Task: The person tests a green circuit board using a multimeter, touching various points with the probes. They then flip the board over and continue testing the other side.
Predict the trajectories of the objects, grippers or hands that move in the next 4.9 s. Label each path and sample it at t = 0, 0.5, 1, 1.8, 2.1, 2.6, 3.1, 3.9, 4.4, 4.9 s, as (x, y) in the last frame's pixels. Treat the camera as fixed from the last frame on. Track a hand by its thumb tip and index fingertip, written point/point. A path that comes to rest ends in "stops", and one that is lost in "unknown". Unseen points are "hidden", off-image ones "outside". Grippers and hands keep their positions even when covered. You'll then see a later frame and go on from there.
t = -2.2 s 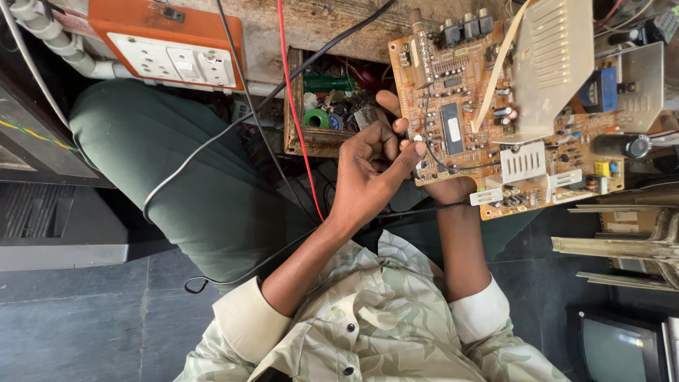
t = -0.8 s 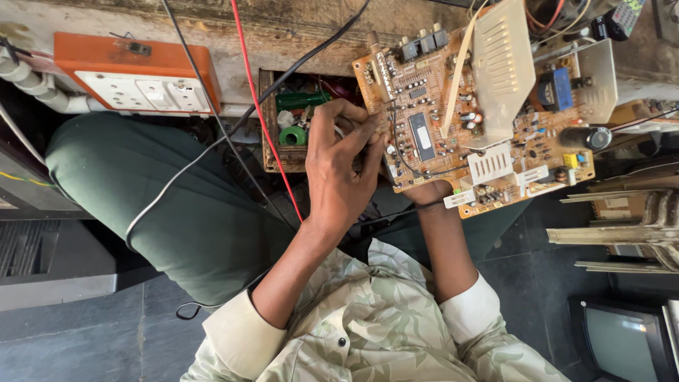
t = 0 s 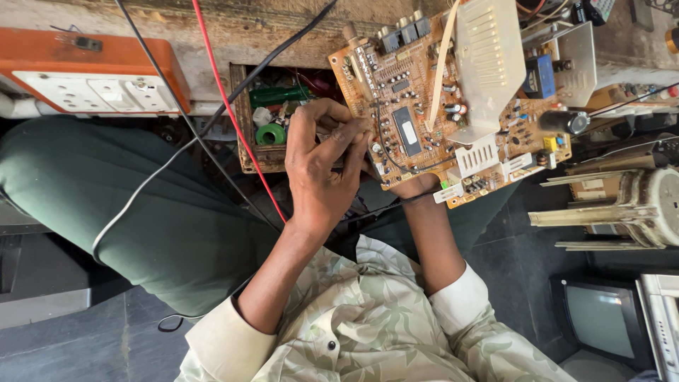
left hand: (366, 136)/(365, 118) (366, 137)/(364, 107) (367, 140)/(367, 119) (368, 142)/(365, 118) (368, 145)/(365, 123) (454, 224)/(448, 168) (477, 234)/(453, 152) (478, 253)/(480, 177) (471, 253)/(474, 192) (477, 251)/(474, 208)
right hand: (427, 115)/(391, 102) (426, 116)/(393, 102) (429, 119)/(394, 104) (432, 120)/(395, 104) (434, 120)/(399, 102) (434, 122)/(386, 112) (442, 119)/(391, 109) (454, 137)/(391, 129) (481, 149)/(412, 140) (463, 133)/(392, 126)

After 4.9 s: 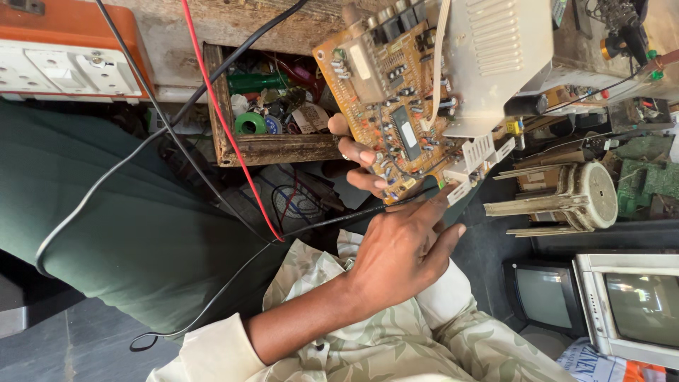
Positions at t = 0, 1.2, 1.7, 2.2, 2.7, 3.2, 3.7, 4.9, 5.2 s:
orange-brown circuit board with metal heat sinks: (435, 95) (507, 131) (510, 123) (505, 114) (508, 122) (497, 126) (500, 121) (504, 133) (502, 133)
left hand: (456, 235)/(451, 193) (452, 204)/(457, 162) (446, 208)/(457, 168) (442, 215)/(454, 174) (449, 216)/(473, 183) (463, 192)/(504, 164) (462, 186)/(499, 157) (463, 182)/(484, 163) (462, 197)/(503, 173)
right hand: (439, 118)/(370, 111) (483, 101)/(426, 75) (491, 99)/(430, 71) (472, 93)/(409, 67) (483, 93)/(419, 72) (475, 103)/(427, 77) (480, 99)/(429, 73) stops

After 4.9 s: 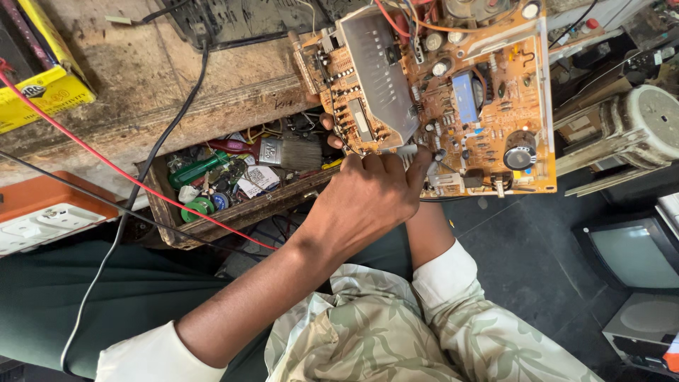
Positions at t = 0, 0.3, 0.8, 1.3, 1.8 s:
left hand: (393, 173)/(405, 147) (397, 189)/(424, 151) (395, 182)/(434, 142) (390, 202)/(424, 160) (356, 243)/(359, 231)
right hand: (392, 84)/(333, 84) (392, 82)/(334, 85) (404, 86)/(339, 88) (398, 87)/(334, 88) (414, 89)/(339, 80)

